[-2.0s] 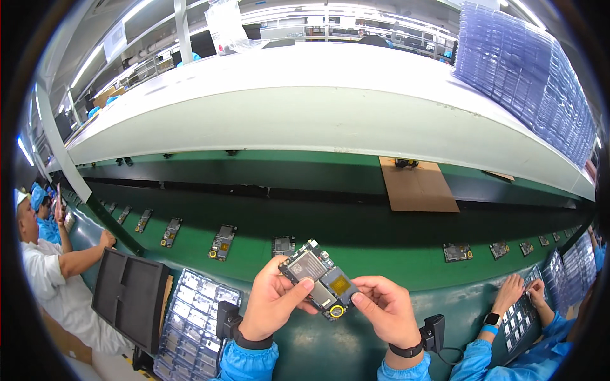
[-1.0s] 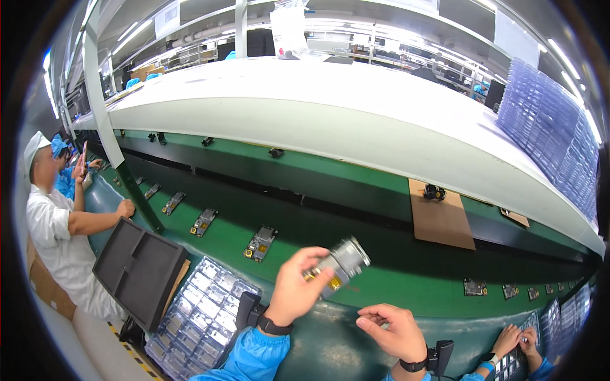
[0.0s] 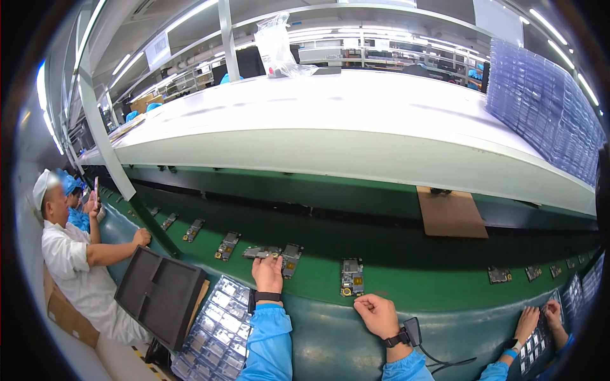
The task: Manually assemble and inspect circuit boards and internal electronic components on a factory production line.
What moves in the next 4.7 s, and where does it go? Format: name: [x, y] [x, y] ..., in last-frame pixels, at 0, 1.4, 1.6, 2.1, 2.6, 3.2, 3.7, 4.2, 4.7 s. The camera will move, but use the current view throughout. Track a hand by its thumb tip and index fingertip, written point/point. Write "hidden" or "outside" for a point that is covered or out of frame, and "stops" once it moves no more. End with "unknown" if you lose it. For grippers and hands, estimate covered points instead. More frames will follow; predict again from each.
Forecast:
circuit board with yellow ring: [262, 252] [269, 260] [270, 268] stops
circuit board with yellow ring: [290, 260] [290, 260] [290, 260] [298, 280] [359, 325] [358, 331] [351, 325] [290, 348] [301, 376]
small metal shield cover: hidden hidden hidden hidden hidden hidden hidden [372, 295] [373, 311]
left hand: [270, 256]/[264, 251] [293, 261]/[279, 253] [313, 275]/[297, 265] [333, 259]/[328, 251] [393, 292]/[393, 283] [396, 296]/[397, 289] [394, 294]/[393, 288] [366, 288]/[368, 294] [362, 309]/[363, 311]
right hand: [356, 304]/[358, 301] [356, 304]/[357, 301] [358, 304]/[359, 301] [368, 299]/[368, 296] [235, 351]/[233, 343] [214, 319]/[208, 313] [206, 337]/[201, 331] [377, 299]/[379, 289] [378, 324]/[380, 314]

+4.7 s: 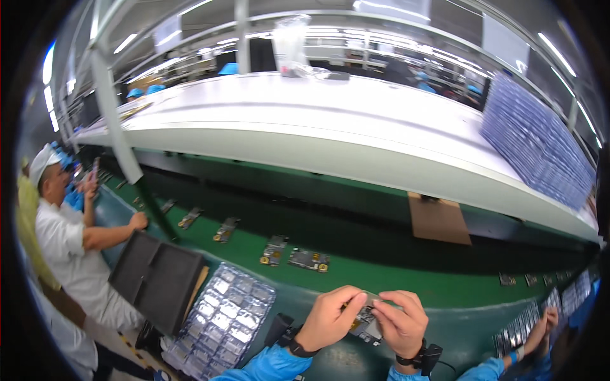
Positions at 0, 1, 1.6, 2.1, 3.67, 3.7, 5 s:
circuit board with yellow ring: [367, 324] [377, 313] [377, 315] [378, 316] [399, 310] [400, 310] [394, 318]
small metal shield cover: [372, 298] [377, 323] [375, 324] [376, 324] [387, 320] [388, 320] [383, 326]
left hand: [363, 295]/[363, 297] [356, 319]/[368, 300] [358, 323]/[373, 304] [367, 322]/[369, 309] [379, 322]/[382, 316] [379, 323]/[382, 316] [373, 327]/[372, 318]
right hand: [375, 310]/[378, 301] [380, 333]/[383, 326] [381, 334]/[382, 326] [378, 335]/[383, 326] [385, 327]/[401, 320] stops

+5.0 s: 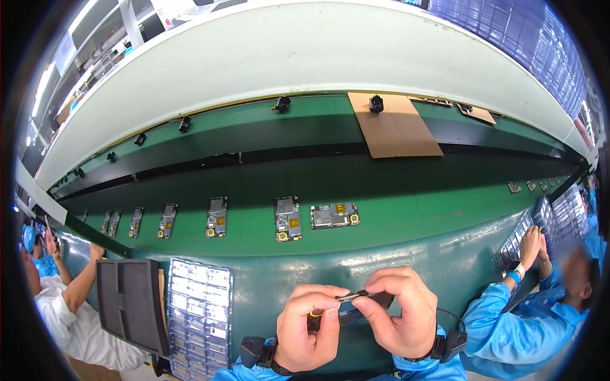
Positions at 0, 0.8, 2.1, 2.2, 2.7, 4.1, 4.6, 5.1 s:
circuit board with yellow ring: [352, 308] [346, 293] [329, 281] [330, 286] [300, 228] [320, 210] stops
circuit board with yellow ring: [217, 216] [217, 216] [217, 216] [217, 216] [194, 235] [254, 279] [246, 279] [267, 324]
small metal shield cover: [348, 305] [344, 285] [327, 278] [326, 284] [296, 238] hidden hidden [327, 223]
left hand: [336, 308]/[328, 300] [331, 290]/[315, 274] [315, 243]/[309, 228] [269, 225]/[251, 215] [244, 224]/[227, 215] [305, 246]/[294, 227] [302, 250]/[292, 232] [316, 260]/[316, 250]
right hand: [355, 302]/[372, 290] [354, 287]/[366, 270] [337, 283]/[334, 270] [334, 288]/[331, 277] [305, 230]/[307, 224] [190, 359]/[188, 353] [193, 359]/[194, 356] [321, 281]/[309, 277]

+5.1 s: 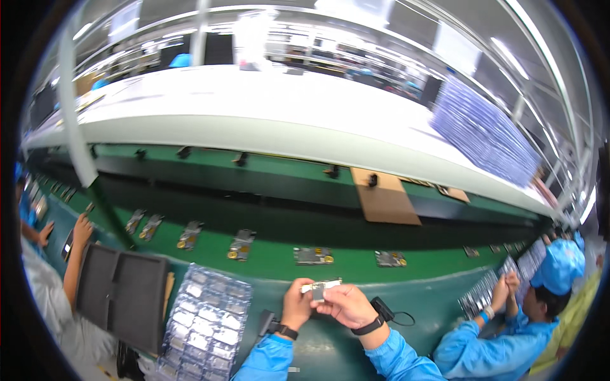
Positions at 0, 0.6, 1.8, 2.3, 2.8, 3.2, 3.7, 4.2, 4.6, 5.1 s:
circuit board with yellow ring: [321, 289] [399, 268] [370, 271] [361, 274] [358, 273] [360, 270] [367, 266] [372, 274] [374, 289] [384, 289]
small metal shield cover: [319, 293] [367, 294] [353, 300] [348, 302] [341, 302] [344, 302] [332, 297] [327, 290] [329, 289] hidden
left hand: [314, 290]/[314, 283] [351, 292]/[355, 274] [343, 303]/[349, 285] [338, 304]/[338, 292] [334, 301]/[333, 292] [334, 300]/[332, 292] [324, 295]/[319, 283] [320, 282]/[320, 264] [321, 285]/[320, 270] [322, 289]/[320, 267]
right hand: [327, 296]/[317, 293] [372, 305]/[377, 295] [359, 309]/[362, 296] [354, 312]/[355, 299] [347, 312]/[350, 299] [348, 305]/[352, 293] [343, 299]/[345, 287] [337, 294]/[336, 277] [339, 293]/[337, 280] [345, 291]/[345, 283]

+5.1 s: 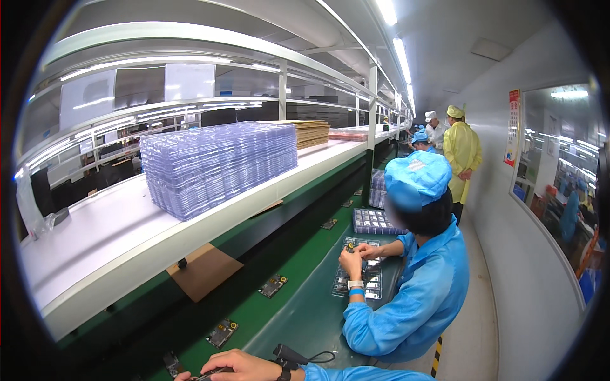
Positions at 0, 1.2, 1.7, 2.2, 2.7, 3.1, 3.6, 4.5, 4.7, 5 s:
circuit board with yellow ring: [212, 375] [206, 359] [233, 345] [229, 350] [176, 372] [192, 358] stops
circuit board with yellow ring: outside outside outside [157, 380] outside hidden hidden [177, 375] [185, 369] [177, 375]
left hand: outside/[189, 373] [203, 374]/[195, 365] [225, 368]/[212, 356] [184, 378]/[163, 376] [185, 364]/[165, 357] outside outside [217, 377]/[219, 375] [208, 378]/[212, 375] outside/[201, 378]
right hand: [213, 380]/[209, 374] [220, 353]/[220, 327] [228, 350]/[222, 344] [230, 369]/[217, 346] [179, 379]/[164, 369] unknown

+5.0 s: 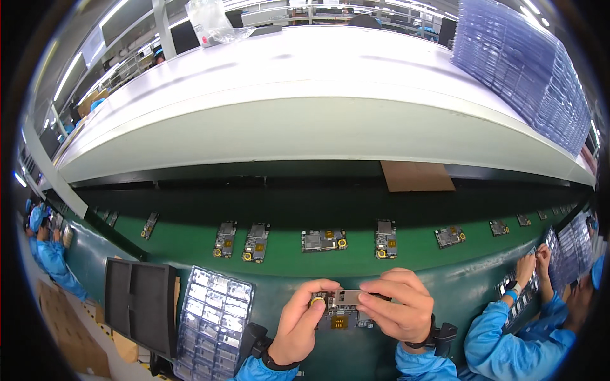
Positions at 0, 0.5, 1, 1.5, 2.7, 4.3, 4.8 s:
circuit board with yellow ring: [345, 310] [325, 310] [308, 312] [316, 312] [280, 311] [258, 303] [261, 288]
small metal shield cover: [350, 297] [340, 310] [333, 312] [334, 314] [306, 314] [284, 301] [281, 285]
left hand: [323, 301]/[335, 287] [318, 314]/[329, 287] [310, 316]/[321, 289] [318, 316]/[324, 294] [294, 313]/[294, 301] [276, 306]/[270, 276] [269, 283]/[273, 274]
right hand: [359, 310]/[361, 297] [353, 317]/[348, 311] [345, 319]/[338, 312] [350, 321]/[341, 313] [321, 322]/[314, 312] [291, 306]/[290, 289] [302, 284]/[303, 268]

